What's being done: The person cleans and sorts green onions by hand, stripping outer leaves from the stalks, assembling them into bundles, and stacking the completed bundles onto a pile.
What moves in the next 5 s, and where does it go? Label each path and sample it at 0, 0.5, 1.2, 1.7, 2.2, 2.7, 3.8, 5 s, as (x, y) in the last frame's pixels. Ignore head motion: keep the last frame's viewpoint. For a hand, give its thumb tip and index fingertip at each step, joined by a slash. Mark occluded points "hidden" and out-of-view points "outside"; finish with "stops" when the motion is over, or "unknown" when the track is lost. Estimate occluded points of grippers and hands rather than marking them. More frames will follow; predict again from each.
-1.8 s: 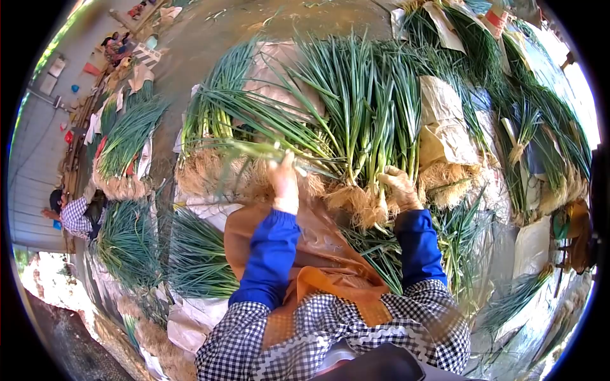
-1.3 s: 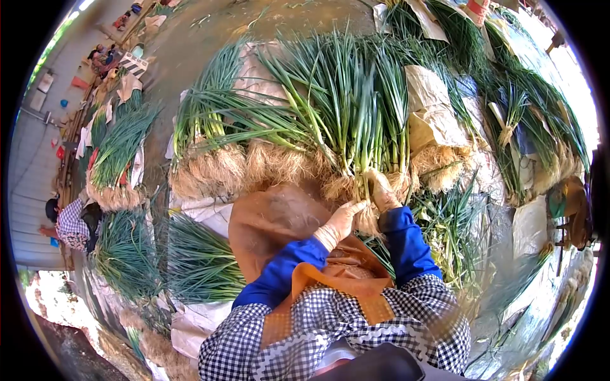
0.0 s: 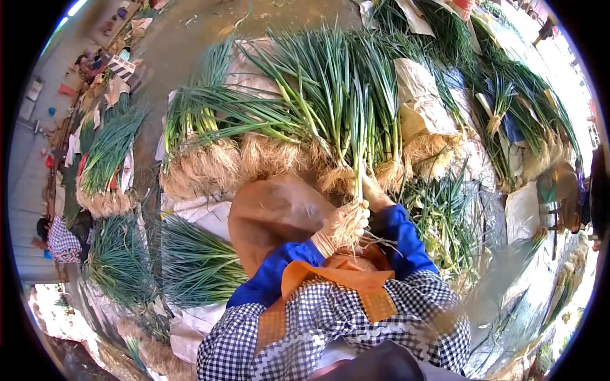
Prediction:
bunch of green onions: (359, 143) (347, 136) (335, 142) (343, 147) (343, 147) (345, 141) (347, 147) (334, 137)
left hand: (354, 201)/(364, 205) (336, 189)/(347, 186) (357, 206)/(351, 204) (351, 199)/(351, 196) (350, 197)/(348, 195) (359, 202)/(353, 190) (354, 198)/(350, 189) (340, 197)/(344, 192)
right hand: (360, 176)/(351, 179) (427, 214)/(431, 221) (357, 181)/(360, 185) (386, 175)/(387, 181) (367, 216)/(368, 213) (357, 159)/(372, 161) (361, 195)/(353, 193) (370, 173)/(368, 177)

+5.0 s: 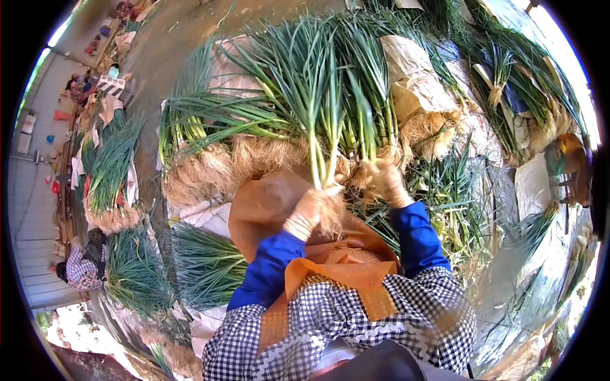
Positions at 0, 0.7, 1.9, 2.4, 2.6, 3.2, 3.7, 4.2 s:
bunch of green onions: (322, 129) (341, 137) (334, 132) (337, 136) (333, 134) (328, 133) (336, 122) (341, 129)
left hand: (334, 190)/(339, 184) (352, 200)/(353, 196) (342, 192)/(345, 188) (353, 194)/(351, 188) (345, 190)/(346, 186) (330, 189)/(336, 186) (340, 179)/(348, 179) (354, 195)/(359, 192)
right hand: (364, 162)/(363, 166) (355, 176)/(357, 181) (365, 183)/(364, 174) (357, 181)/(357, 187) (352, 198)/(364, 202) (403, 168)/(401, 179) (367, 153)/(368, 151) (368, 161)/(372, 167)

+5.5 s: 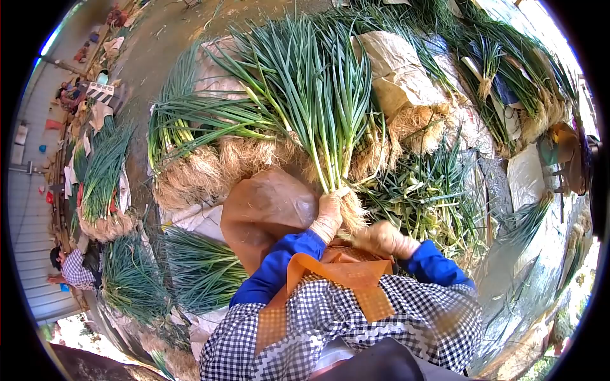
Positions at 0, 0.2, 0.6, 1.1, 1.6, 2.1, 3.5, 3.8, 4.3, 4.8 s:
bunch of green onions: (326, 131) (334, 131) (329, 133) (343, 141) (331, 135) (333, 135) (306, 118) (327, 133) (321, 127) (321, 127)
left hand: (345, 189)/(347, 188) (350, 190)/(352, 188) (352, 195)/(356, 185) (362, 206)/(362, 200) (345, 192)/(347, 185) (347, 195)/(347, 190) (328, 182)/(334, 175) (349, 198)/(354, 190) (337, 188)/(341, 182) (335, 187)/(342, 179)
right hand: (367, 237)/(364, 228) (376, 190)/(368, 187) (444, 183)/(438, 190) (377, 191)/(369, 201) (410, 199)/(419, 184) (389, 220)/(392, 221) (362, 137)/(365, 142) (355, 149)/(350, 151) (403, 206)/(415, 211) (361, 223)/(365, 223)

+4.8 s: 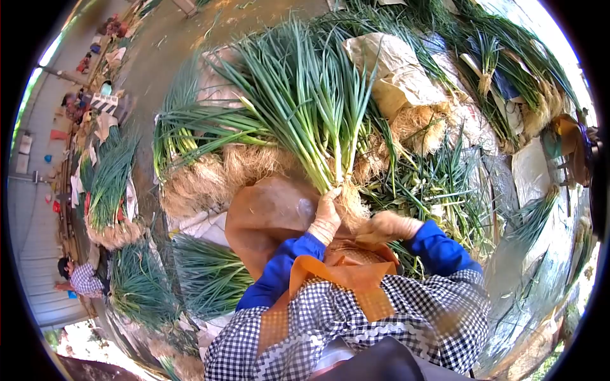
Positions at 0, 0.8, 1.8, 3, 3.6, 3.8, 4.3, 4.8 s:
left hand: (338, 189)/(345, 182) (335, 197)/(343, 190) (326, 191)/(335, 185) (323, 185)/(333, 179) (321, 189)/(331, 182) (317, 193)/(329, 185) (328, 202)/(337, 193) (329, 200)/(335, 193)
right hand: (365, 225)/(369, 225) (343, 157)/(335, 159) (347, 151)/(345, 157) (354, 184)/(358, 183) (360, 182)/(357, 186) (346, 161)/(337, 163) (343, 164)/(338, 160) (348, 152)/(352, 142)

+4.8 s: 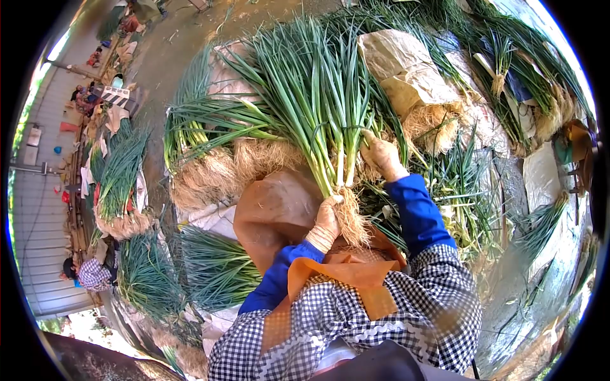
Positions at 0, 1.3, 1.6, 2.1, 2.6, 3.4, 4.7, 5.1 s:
bunch of green onions: (329, 131) (328, 130) (323, 125) (319, 128) (224, 126) (175, 294) (237, 295) (234, 293)
left hand: (339, 198)/(346, 191) (343, 191)/(347, 185) (341, 194)/(344, 185) (314, 191)/(334, 184) (146, 192)/(163, 166) (201, 298)/(198, 290) (274, 297)/(274, 297) (307, 324)/(307, 320)
right hand: (360, 149)/(364, 139) (377, 172)/(381, 162) (359, 128)/(364, 132) (405, 170)/(401, 160) (378, 163)/(373, 164) (363, 160)/(362, 161) (394, 158)/(390, 157) (382, 159)/(377, 154)

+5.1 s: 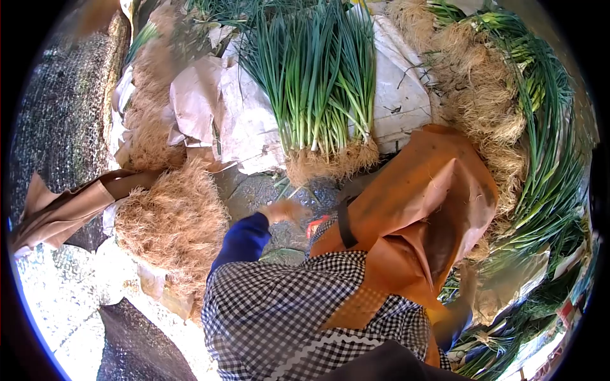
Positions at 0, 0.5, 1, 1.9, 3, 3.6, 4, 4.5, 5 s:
small bunch of green onions: hidden hidden hidden hidden hidden hidden (541, 224) (544, 236) (535, 241)
left hand: (293, 213)/(297, 208) (302, 107)/(303, 102) (295, 170)/(293, 169) (358, 128)/(361, 124) (354, 146)/(353, 147) (306, 203)/(310, 198) (391, 167)/(388, 164) (495, 237)/(494, 235) (491, 257)/(490, 257)
right hand: (471, 270)/(472, 260) (463, 266)/(461, 267) (459, 264)/(456, 264) (450, 276)/(454, 271) (454, 269)/(450, 264) (462, 265)/(456, 261) (511, 226)/(515, 231) (464, 270)/(462, 270) (511, 238)/(502, 242)

